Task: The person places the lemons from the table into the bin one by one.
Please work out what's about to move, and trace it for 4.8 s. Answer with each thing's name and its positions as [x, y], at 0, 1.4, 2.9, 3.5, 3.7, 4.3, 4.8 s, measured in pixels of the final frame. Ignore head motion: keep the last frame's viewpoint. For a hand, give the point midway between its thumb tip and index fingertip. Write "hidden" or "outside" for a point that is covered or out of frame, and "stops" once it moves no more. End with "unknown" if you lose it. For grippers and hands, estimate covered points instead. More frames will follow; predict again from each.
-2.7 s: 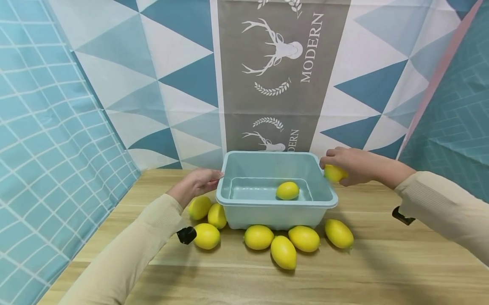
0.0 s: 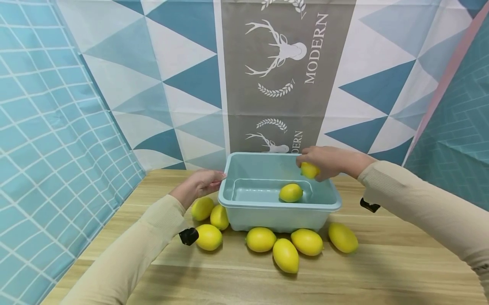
yellow lemon: [309, 169] [294, 166] [280, 167] [278, 173] [276, 177] [271, 184] [280, 192]
right hand: [306, 175] [290, 172] [275, 171] [275, 178] [273, 181] [270, 183] [272, 179]

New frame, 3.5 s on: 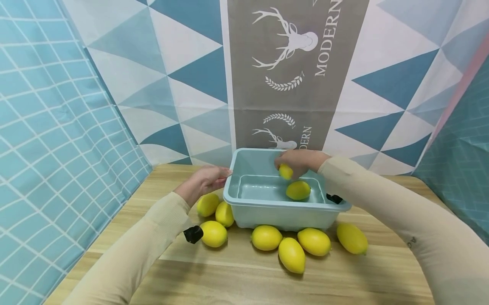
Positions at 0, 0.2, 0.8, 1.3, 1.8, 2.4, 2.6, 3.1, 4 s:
yellow lemon: [286, 171] [283, 175] [277, 182] [287, 191] stops
right hand: [282, 176] [280, 179] [277, 181] [278, 176] [280, 172] [288, 178] [294, 181] [305, 190] [314, 198]

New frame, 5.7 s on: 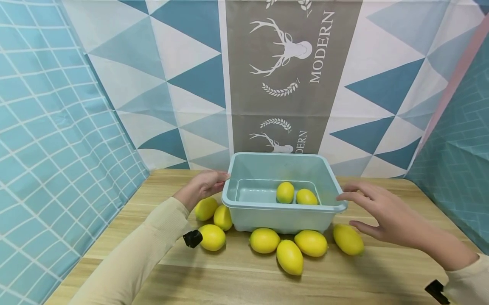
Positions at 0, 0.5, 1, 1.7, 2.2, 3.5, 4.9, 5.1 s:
right hand: [341, 212] [357, 215] [358, 228] [342, 237] [340, 240] [337, 246] [344, 247] [345, 247]

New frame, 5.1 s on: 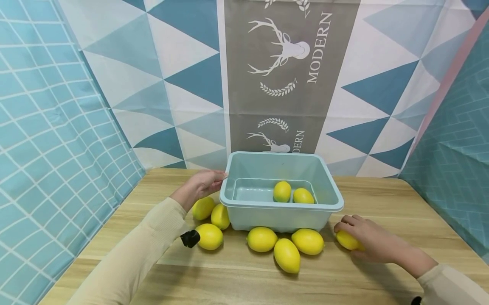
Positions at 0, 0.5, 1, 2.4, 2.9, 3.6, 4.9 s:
yellow lemon: [348, 240] [351, 237] [357, 229] [363, 219] [364, 214] [364, 205] [342, 182]
right hand: [341, 246] [343, 243] [351, 235] [356, 226] [359, 221] [358, 213] [335, 189]

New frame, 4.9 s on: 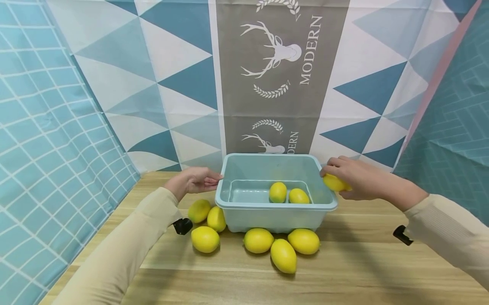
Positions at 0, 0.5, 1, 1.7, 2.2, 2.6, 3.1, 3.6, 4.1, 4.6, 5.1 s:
yellow lemon: [335, 181] [330, 179] [319, 171] [310, 171] [304, 168] [297, 170] [290, 170] [286, 172] [282, 174] stops
right hand: [329, 189] [322, 187] [314, 178] [304, 178] [299, 175] [292, 177] [286, 175] [282, 178] [278, 180] stops

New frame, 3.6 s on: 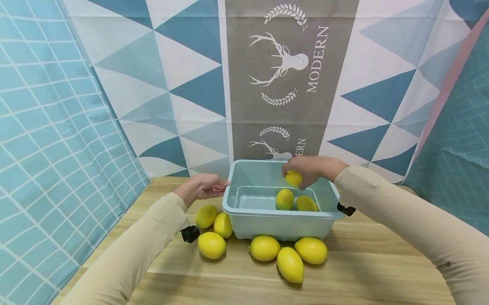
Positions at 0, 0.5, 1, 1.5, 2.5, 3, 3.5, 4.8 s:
yellow lemon: [293, 178] [289, 181] [287, 177] [288, 177] [291, 204] stops
right hand: [289, 184] [285, 186] [284, 182] [284, 183] [289, 177] [292, 182] [297, 191] [307, 197]

